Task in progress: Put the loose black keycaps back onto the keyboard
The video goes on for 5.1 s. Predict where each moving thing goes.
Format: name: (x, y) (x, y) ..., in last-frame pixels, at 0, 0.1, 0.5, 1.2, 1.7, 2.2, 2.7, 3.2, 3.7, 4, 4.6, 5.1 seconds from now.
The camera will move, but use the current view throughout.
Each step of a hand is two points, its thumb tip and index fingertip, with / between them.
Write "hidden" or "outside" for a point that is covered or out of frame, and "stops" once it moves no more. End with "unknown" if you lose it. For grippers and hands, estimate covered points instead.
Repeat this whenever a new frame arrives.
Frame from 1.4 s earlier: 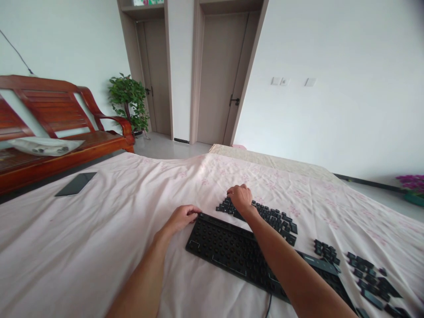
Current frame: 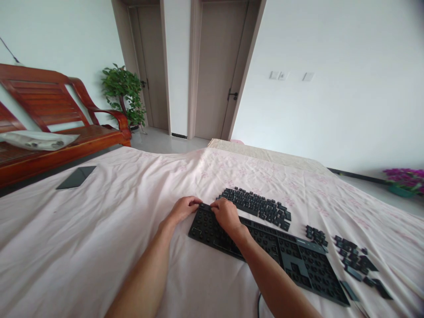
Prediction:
black keycap: hidden hidden hidden (238, 188) (238, 187) (237, 187) (218, 207) (216, 210) stops
right hand: (214, 208)/(211, 207) (214, 208)/(211, 208) (215, 208)/(212, 211) (219, 211)/(213, 211) (241, 187)/(239, 187) (238, 187)/(236, 188) (220, 207)/(218, 208) (218, 208)/(218, 213) (218, 213)/(217, 215) (218, 215)/(217, 213) (222, 213)/(216, 214) (218, 210)/(216, 210)

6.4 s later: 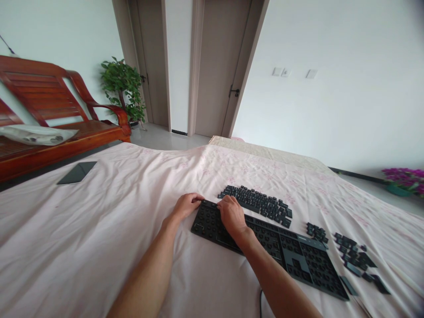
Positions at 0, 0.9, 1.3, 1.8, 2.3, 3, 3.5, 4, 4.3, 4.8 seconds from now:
black keycap: hidden hidden hidden (243, 186) (231, 193) (223, 208) stops
right hand: (221, 205)/(219, 209) (222, 213)/(218, 210) (244, 188)/(241, 187) (244, 186)/(244, 187) (233, 192)/(232, 192) (225, 207)/(226, 212) (227, 214)/(223, 211) (243, 194)/(238, 193) (249, 187)/(249, 188) (246, 186)/(246, 188)

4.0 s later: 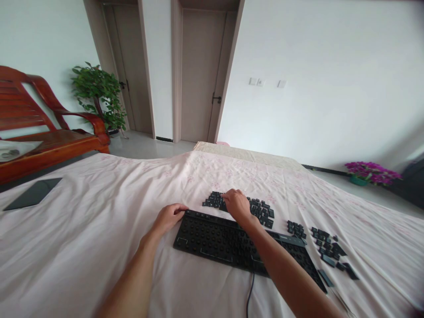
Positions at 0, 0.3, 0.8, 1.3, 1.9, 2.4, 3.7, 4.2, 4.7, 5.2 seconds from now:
black keycap: hidden (231, 192) (229, 192) (212, 217) (211, 217) hidden (211, 218) stops
black keycap: hidden hidden hidden hidden hidden hidden (235, 193) (234, 193) (233, 193) (222, 209)
right hand: (226, 199)/(222, 199) (233, 191)/(232, 192) (230, 190)/(229, 192) (214, 217)/(214, 218) (215, 218)/(214, 223) unknown

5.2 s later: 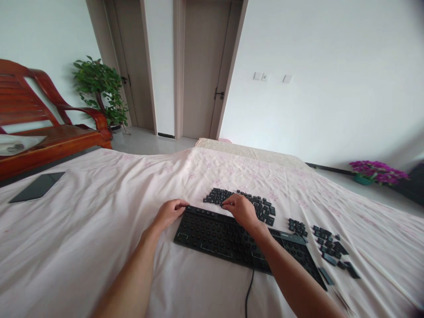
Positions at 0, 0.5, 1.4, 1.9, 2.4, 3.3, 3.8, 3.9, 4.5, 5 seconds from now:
black keycap: (223, 206) (220, 216) (221, 216) (220, 217) (220, 216) (219, 216) (219, 216) (219, 216) hidden hidden
black keycap: hidden hidden hidden hidden hidden (240, 189) (238, 191) (236, 190) (225, 218) (225, 218)
right hand: (225, 205)/(224, 204) (223, 215)/(221, 215) (223, 216)/(221, 216) (223, 217)/(221, 216) (225, 218)/(222, 221) (243, 189)/(241, 188) (239, 189)/(238, 190) (237, 189)/(237, 190) (227, 217)/(226, 218) (229, 223)/(226, 223)

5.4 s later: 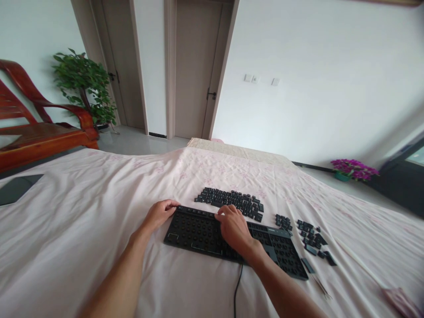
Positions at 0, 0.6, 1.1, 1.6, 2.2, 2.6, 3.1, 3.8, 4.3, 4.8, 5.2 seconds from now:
black keycap: hidden (233, 192) (229, 190) (221, 217) (220, 216) (220, 216) (220, 217) (220, 217) (220, 217) (220, 217) hidden
black keycap: hidden hidden hidden hidden hidden hidden hidden (237, 192) (228, 206) (227, 218) (226, 217)
right hand: (224, 219)/(217, 218) (235, 190)/(234, 190) (231, 191)/(230, 190) (224, 216)/(222, 217) (224, 216)/(223, 222) (225, 226)/(221, 224) (241, 190)/(238, 189) (239, 192)/(237, 192) (231, 206)/(228, 204) (231, 219)/(228, 220) (230, 221)/(227, 224)

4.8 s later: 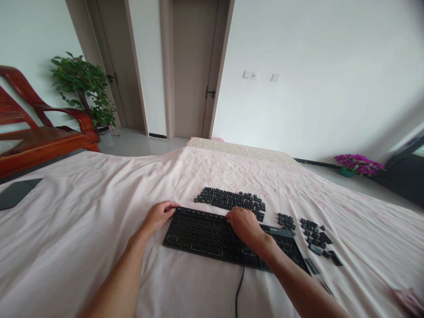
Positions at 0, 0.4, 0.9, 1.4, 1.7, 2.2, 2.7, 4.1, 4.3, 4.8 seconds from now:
black keycap: hidden hidden hidden hidden hidden hidden (240, 194) (236, 193) (235, 213) (234, 221)
right hand: (231, 219)/(228, 220) (231, 222)/(228, 224) (230, 228)/(226, 226) (229, 218)/(228, 223) (230, 219)/(229, 222) (232, 222)/(228, 224) (231, 229)/(226, 227) (239, 194)/(239, 193) (238, 211)/(235, 210) (237, 221)/(234, 219)

